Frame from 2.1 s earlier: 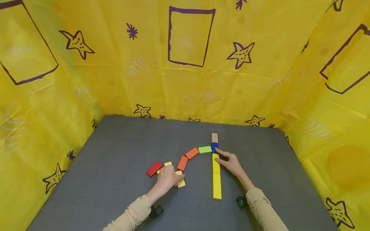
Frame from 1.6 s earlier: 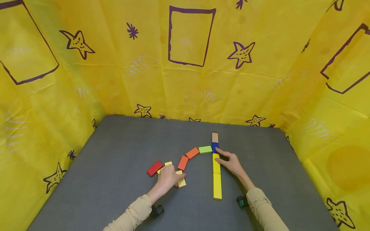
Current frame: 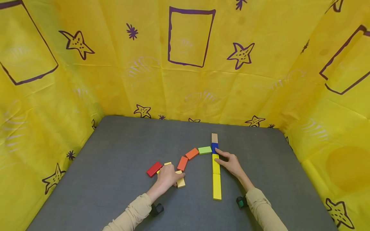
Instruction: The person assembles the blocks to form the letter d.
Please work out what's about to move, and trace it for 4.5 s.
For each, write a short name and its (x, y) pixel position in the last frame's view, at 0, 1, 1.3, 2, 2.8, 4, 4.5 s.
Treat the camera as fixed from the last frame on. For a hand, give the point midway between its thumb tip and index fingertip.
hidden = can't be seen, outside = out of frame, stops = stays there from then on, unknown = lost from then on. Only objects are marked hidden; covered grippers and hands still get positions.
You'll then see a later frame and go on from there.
red rectangular block: (154, 169) (154, 169) (154, 169) (156, 167) (156, 165) (186, 187) (191, 192)
left hand: (178, 179) (170, 173) (160, 166) (151, 172) (150, 168) (182, 190) (189, 194)

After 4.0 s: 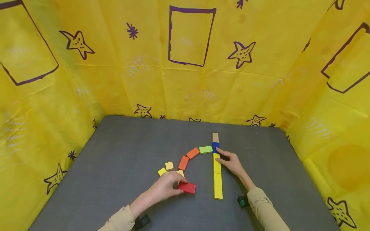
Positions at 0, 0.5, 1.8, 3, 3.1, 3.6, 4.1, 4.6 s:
left hand: (184, 190) (190, 194) stops

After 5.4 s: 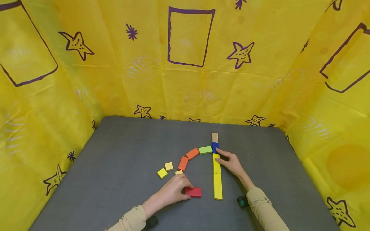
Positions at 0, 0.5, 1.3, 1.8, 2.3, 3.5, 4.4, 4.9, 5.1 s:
small pale yellow square block: (169, 166) (169, 166) (169, 166) (169, 166) (169, 167) (184, 166) (206, 185) (207, 191) (208, 193)
left hand: (190, 196) (190, 196) (180, 176) (167, 168) (167, 169) (182, 169) (205, 188) (206, 194) (206, 196)

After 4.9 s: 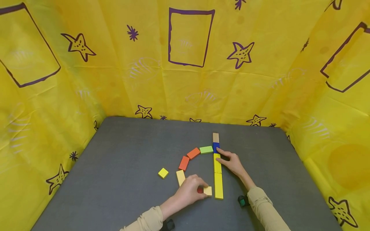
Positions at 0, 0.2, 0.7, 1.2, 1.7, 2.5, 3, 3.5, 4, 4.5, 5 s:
small bright yellow square block: (163, 173) (163, 173) (163, 173) (163, 173) (163, 173) (163, 173) (164, 173) (165, 173) (172, 170) (184, 173) (201, 184)
left hand: (206, 194) (207, 196) (207, 197) (207, 197) (207, 197) (163, 169) (161, 176) (162, 176) (170, 173) (182, 177) (200, 187)

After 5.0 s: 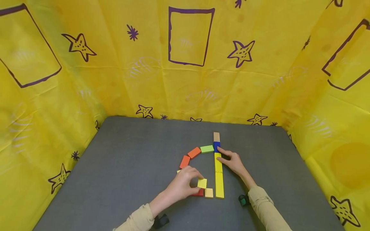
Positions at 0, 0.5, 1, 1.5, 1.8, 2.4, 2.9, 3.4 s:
small bright yellow square block: (202, 184) (220, 199) (222, 205) (222, 205) (222, 205) (221, 205) (221, 205) hidden
left hand: (200, 186) (218, 201) (221, 209) stops

